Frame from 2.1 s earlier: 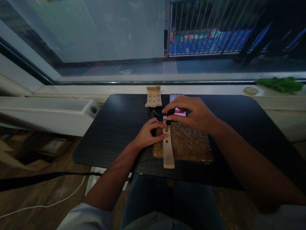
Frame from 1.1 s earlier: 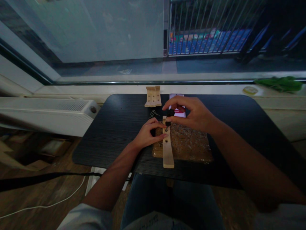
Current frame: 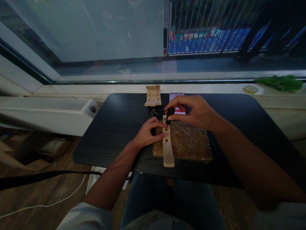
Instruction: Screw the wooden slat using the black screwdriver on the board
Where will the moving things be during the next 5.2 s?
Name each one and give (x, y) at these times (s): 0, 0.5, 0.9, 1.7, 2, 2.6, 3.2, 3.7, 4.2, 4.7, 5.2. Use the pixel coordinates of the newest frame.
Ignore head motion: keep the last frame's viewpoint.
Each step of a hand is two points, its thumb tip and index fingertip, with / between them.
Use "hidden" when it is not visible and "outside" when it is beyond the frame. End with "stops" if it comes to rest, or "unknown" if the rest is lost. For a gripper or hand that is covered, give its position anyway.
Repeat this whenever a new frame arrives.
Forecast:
right hand: (167, 118)/(164, 111) (164, 120)/(161, 114) (172, 115)/(158, 109) (166, 120)/(161, 114) (171, 116)/(157, 108) (166, 118)/(164, 111) (170, 118)/(158, 112) (166, 118)/(162, 111) (166, 122)/(159, 116) (168, 118)/(161, 111) (165, 119)/(166, 111)

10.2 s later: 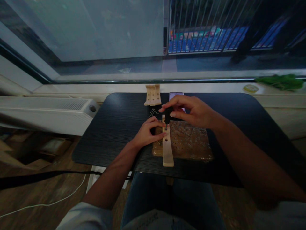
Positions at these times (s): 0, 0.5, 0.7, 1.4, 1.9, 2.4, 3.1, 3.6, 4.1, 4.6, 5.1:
right hand: (169, 115)/(160, 109) (166, 116)/(166, 109) (165, 116)/(168, 109) (170, 115)/(160, 111) (166, 118)/(167, 109) (163, 118)/(165, 109) (167, 116)/(159, 106) (165, 118)/(162, 108) (170, 115)/(158, 109) (166, 116)/(164, 109) (165, 118)/(160, 112)

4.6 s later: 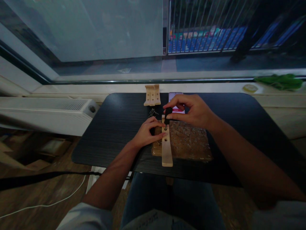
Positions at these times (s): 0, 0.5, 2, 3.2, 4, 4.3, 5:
right hand: (165, 116)/(164, 110) (164, 119)/(159, 112) (162, 116)/(162, 109) (164, 116)/(161, 108) (166, 118)/(156, 112) (166, 116)/(155, 108) (164, 118)/(161, 110)

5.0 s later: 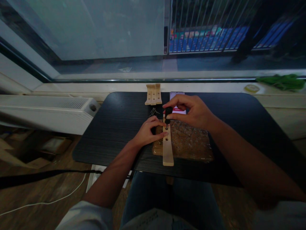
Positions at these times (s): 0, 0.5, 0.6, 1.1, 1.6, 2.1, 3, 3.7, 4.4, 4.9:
black screwdriver: (168, 116) (167, 117) (166, 117) (167, 115) (166, 115) (169, 113) (207, 106) stops
left hand: (167, 134)/(167, 128) (167, 134)/(167, 128) (167, 134)/(167, 127) (168, 134)/(168, 127) (167, 134)/(166, 128) (167, 133)/(168, 126) (153, 117)/(153, 122) (147, 116)/(147, 117) (151, 115)/(150, 116) (148, 113)/(148, 114)
right hand: (166, 117)/(163, 109) (165, 120)/(157, 112) (167, 118)/(156, 110) (166, 116)/(158, 106) (163, 117)/(161, 109) (168, 113)/(167, 101) (218, 99)/(216, 94) (217, 98)/(217, 95) stops

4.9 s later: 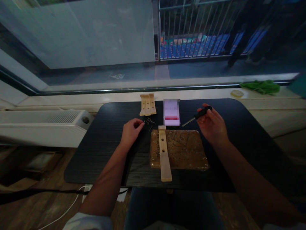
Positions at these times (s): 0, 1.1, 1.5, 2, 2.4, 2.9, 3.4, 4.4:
black screwdriver: (197, 116) (198, 116) (198, 116) (199, 116) (199, 117) (199, 117) (200, 117) (181, 134)
small metal screw: hidden (148, 126) (152, 131) (160, 142) (163, 146) (163, 148) (163, 149) hidden
left hand: (144, 123)/(143, 124) (149, 126)/(146, 126) (152, 131)/(150, 128) (161, 144)/(159, 141) (162, 147)/(163, 147) (163, 149)/(164, 148) (163, 150)/(165, 150) (164, 151)/(166, 151)
right hand: (205, 109)/(205, 106) (204, 109)/(204, 106) (206, 109)/(205, 106) (207, 110)/(205, 105) (206, 110)/(205, 106) (206, 110)/(204, 106) (207, 110)/(204, 106) (184, 132)/(186, 125)

